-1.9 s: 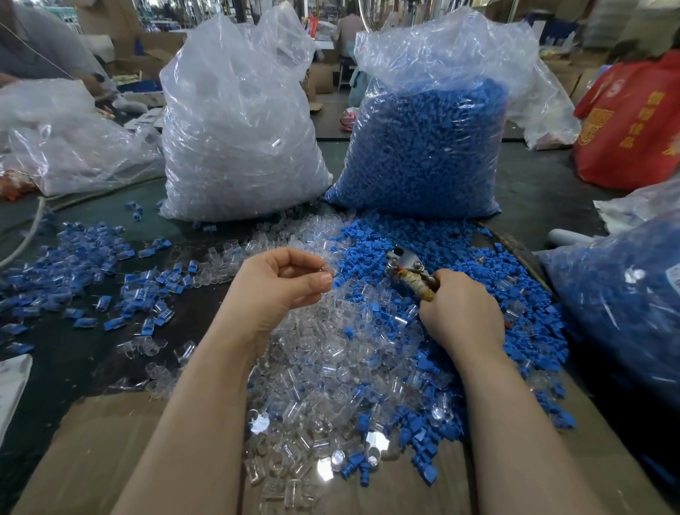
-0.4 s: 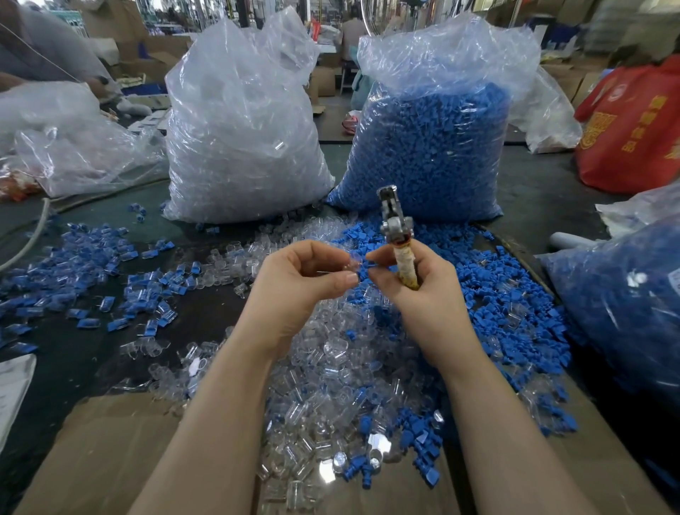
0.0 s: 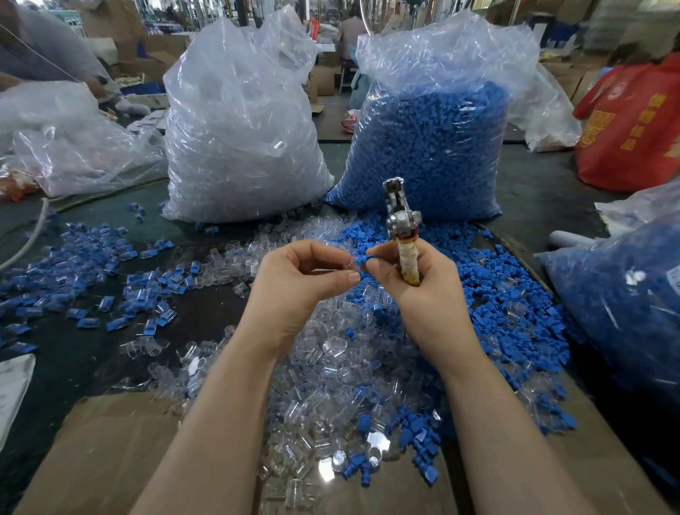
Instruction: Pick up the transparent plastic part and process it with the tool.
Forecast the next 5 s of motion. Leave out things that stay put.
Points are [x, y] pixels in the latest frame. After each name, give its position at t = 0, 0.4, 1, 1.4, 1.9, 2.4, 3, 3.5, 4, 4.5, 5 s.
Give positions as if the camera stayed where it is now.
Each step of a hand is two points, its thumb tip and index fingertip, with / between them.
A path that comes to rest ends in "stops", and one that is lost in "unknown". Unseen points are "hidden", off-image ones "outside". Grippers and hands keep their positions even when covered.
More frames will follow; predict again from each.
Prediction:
metal pliers with taped handle: [404, 231] [391, 238] [388, 240] [385, 240] [383, 256] [383, 245] [384, 245] [374, 267] [378, 251] [374, 254] [376, 265]
transparent plastic part: [353, 267] [354, 262] [356, 260] [354, 256] [334, 237] [356, 256] [356, 257] [337, 238] [353, 258] [355, 266] [341, 240]
small blue plastic insert: [362, 260] [360, 261] [362, 259] [360, 256] [340, 240] [363, 255] [363, 255] [343, 240] [358, 260] [359, 267] [345, 240]
left hand: [358, 282]/[348, 263] [361, 276]/[352, 256] [365, 270]/[353, 257] [361, 267]/[353, 254] [343, 255]/[333, 234] [360, 265]/[358, 248] [360, 268]/[357, 251] [340, 253]/[332, 234] [354, 267]/[352, 253] [360, 275]/[359, 264] [340, 254]/[335, 238]
right hand: [366, 262]/[373, 259] [363, 261]/[369, 270] [367, 261]/[374, 272] [364, 261]/[372, 270] [378, 281]/[380, 281] [361, 265]/[375, 278] [361, 263]/[380, 284] [366, 288]/[386, 295] [363, 271]/[370, 274] [364, 276]/[366, 271] [365, 287]/[374, 287]

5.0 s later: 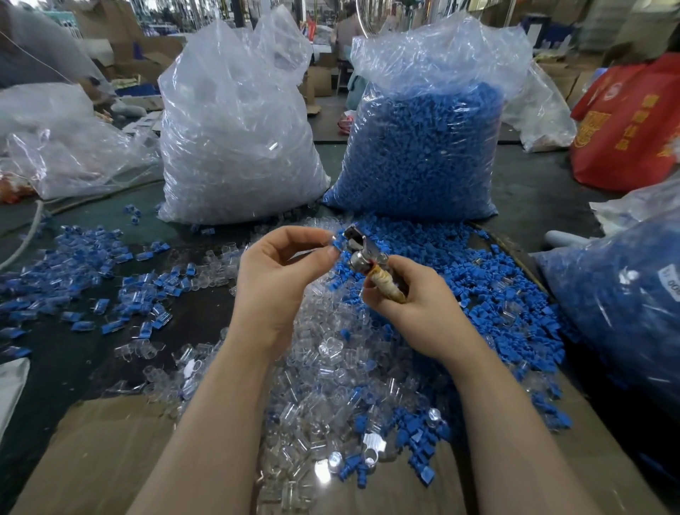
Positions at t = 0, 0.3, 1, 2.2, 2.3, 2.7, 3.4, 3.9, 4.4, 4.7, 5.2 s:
metal pliers with taped handle: [373, 267] [371, 268] [371, 270] [420, 278] [421, 278] [418, 284] [392, 279] [400, 260] [395, 250] [400, 239] [397, 238]
transparent plastic part: hidden hidden hidden hidden hidden hidden [272, 295] [273, 299] [299, 265] [340, 264] [354, 271]
left hand: [337, 255]/[331, 240] [341, 261]/[335, 242] [343, 260]/[337, 245] [260, 290]/[259, 277] [260, 296]/[260, 284] [256, 297]/[258, 293] [269, 296]/[273, 285] [273, 300]/[276, 288] [306, 283]/[294, 259] [348, 281]/[334, 261] [361, 285]/[352, 264]
right hand: [361, 289]/[370, 289] [365, 294]/[370, 293] [382, 297]/[374, 293] [435, 294]/[445, 289] [437, 294]/[447, 290] [435, 298]/[441, 301] [388, 298]/[404, 298] [386, 279]/[402, 276] [381, 278]/[379, 269] [372, 267]/[371, 260] [367, 265]/[372, 261]

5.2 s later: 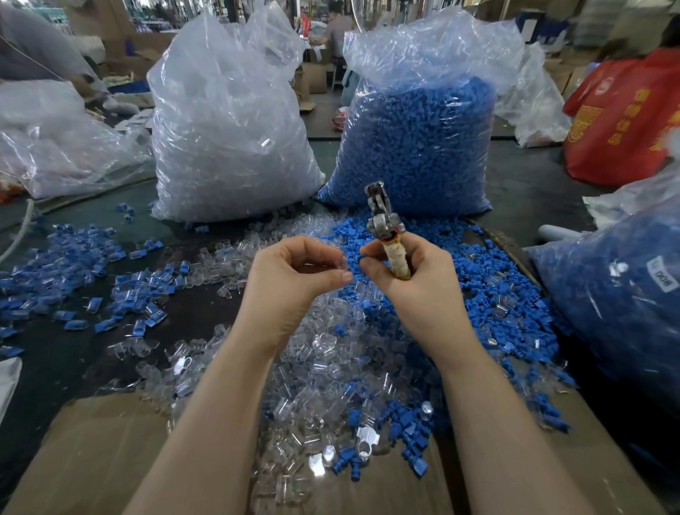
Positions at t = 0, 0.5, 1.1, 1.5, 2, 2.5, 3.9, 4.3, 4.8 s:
metal pliers with taped handle: [388, 233] [382, 235] [383, 234] [382, 234] [385, 243] [369, 263] [387, 256] [393, 258] [393, 257]
transparent plastic part: [345, 267] [351, 262] [351, 254] [351, 253] [336, 240] [338, 240] [222, 250] hidden hidden
small blue plastic insert: [360, 258] [356, 261] [357, 254] [357, 254] [341, 244] [343, 241] [226, 251] hidden hidden
left hand: [353, 280]/[343, 259] [359, 276]/[350, 257] [356, 266]/[349, 250] [355, 266]/[350, 248] [345, 253]/[334, 237] [342, 254]/[334, 233] [217, 247]/[226, 246] [140, 272]/[155, 269] [348, 321]/[350, 316]
right hand: [359, 260]/[363, 255] [362, 260]/[360, 256] [360, 259]/[361, 253] [362, 255]/[365, 256] [370, 268]/[373, 268] [363, 287]/[366, 285] [390, 281]/[390, 276] [397, 279]/[397, 277] [394, 280]/[392, 272]

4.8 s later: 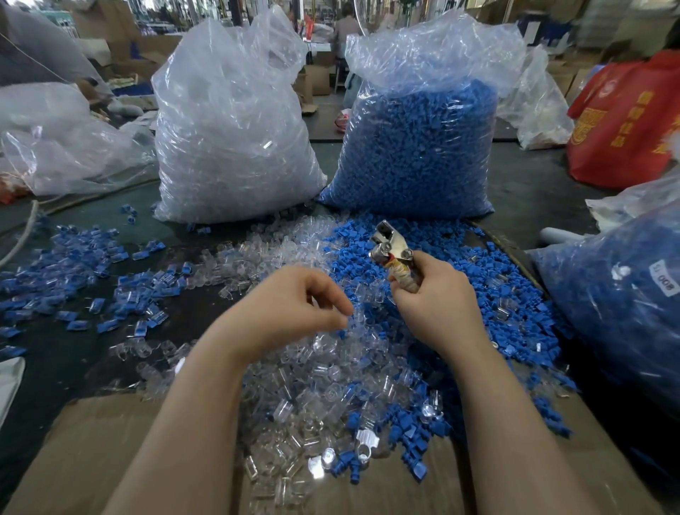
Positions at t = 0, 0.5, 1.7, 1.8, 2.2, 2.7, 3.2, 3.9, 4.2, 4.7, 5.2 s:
metal pliers with taped handle: [394, 259] [390, 259] [388, 248] [389, 247] [398, 240] [395, 241] [383, 245] [381, 245] [389, 242] [378, 245] [378, 246]
small blue plastic insert: hidden hidden hidden hidden hidden [363, 264] [360, 262] [357, 259] [351, 257] [357, 258] [357, 257]
left hand: [348, 323]/[351, 318] [349, 331]/[350, 325] [342, 322]/[338, 309] [343, 317]/[338, 311] [355, 276]/[349, 256] [360, 280]/[353, 259] [359, 276]/[357, 258] [357, 272]/[357, 251] [348, 266]/[350, 247] [354, 272]/[355, 255] [354, 270]/[355, 252]
right hand: [395, 282]/[392, 274] [391, 283]/[390, 277] [367, 266]/[375, 274] [368, 267]/[377, 274] [371, 261]/[380, 267] [367, 263]/[374, 268] [358, 266]/[365, 266] [356, 269]/[361, 264] [368, 262]/[366, 262] [357, 268]/[361, 265] [357, 267]/[360, 270]

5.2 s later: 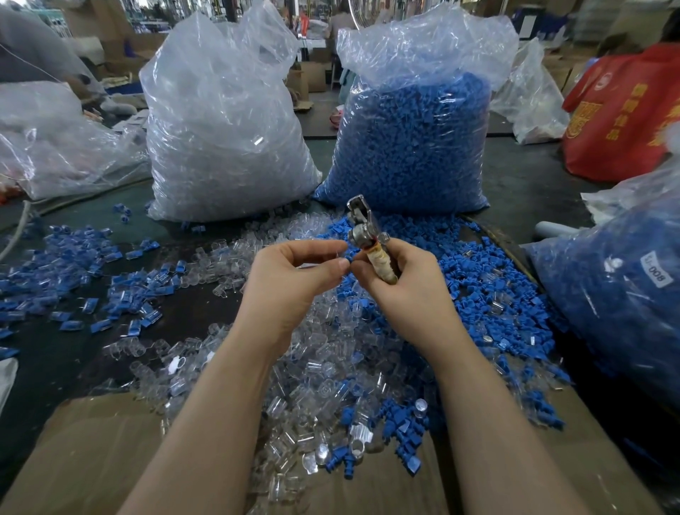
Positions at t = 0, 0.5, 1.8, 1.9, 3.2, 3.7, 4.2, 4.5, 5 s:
metal pliers with taped handle: [371, 241] [371, 257] [376, 255] [379, 255] [379, 270] [352, 285] [364, 269] [381, 254] [390, 239]
transparent plastic part: [345, 255] [332, 238] [243, 228] [199, 248] hidden hidden hidden hidden hidden
small blue plastic insert: [351, 253] [338, 240] [246, 228] [202, 249] hidden hidden hidden hidden hidden
left hand: [348, 266]/[348, 248] [336, 251]/[329, 226] [242, 235]/[252, 231] [194, 245]/[202, 241] [341, 293]/[347, 296] [326, 293]/[328, 290] [342, 319]/[341, 290] [341, 312]/[353, 298] [347, 278]/[342, 273]
right hand: [351, 263]/[353, 265] [360, 281]/[365, 279] [379, 279]/[378, 273] [378, 279]/[380, 272] [377, 288]/[394, 297] [354, 297]/[371, 299] [363, 284]/[373, 285] [368, 271]/[376, 268] [366, 267]/[370, 261]

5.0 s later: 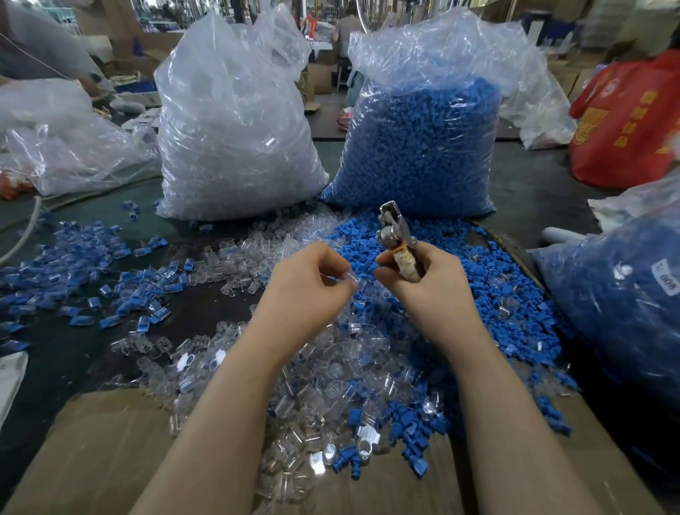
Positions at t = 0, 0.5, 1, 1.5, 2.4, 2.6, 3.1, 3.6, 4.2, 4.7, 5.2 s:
metal pliers with taped handle: [398, 242] [397, 237] [400, 233] [386, 239] [390, 247] [382, 259] [373, 270] [373, 271] [382, 262] [386, 265] [389, 264]
transparent plastic part: [350, 278] [358, 263] [350, 262] [356, 266] [341, 244] [337, 243] [345, 250] [347, 252] [206, 245] hidden hidden
small blue plastic insert: hidden [365, 261] [374, 256] [362, 261] [348, 250] [343, 247] [350, 251] [351, 253] [209, 246] hidden hidden
left hand: [355, 280]/[351, 274] [364, 279]/[364, 257] [356, 277]/[349, 259] [360, 280]/[358, 260] [347, 262]/[339, 238] [345, 259]/[337, 237] [344, 259]/[340, 232] [345, 261]/[338, 231] [202, 242]/[210, 240] [151, 261]/[159, 252] [358, 288]/[370, 282]
right hand: [374, 269]/[378, 263] [369, 264]/[369, 255] [369, 260]/[373, 246] [363, 266]/[367, 254] [371, 269]/[372, 259] [370, 281]/[368, 274] [364, 294]/[363, 286] [383, 299]/[370, 292] [386, 289]/[382, 281] [387, 286]/[391, 288] [384, 282]/[395, 285]

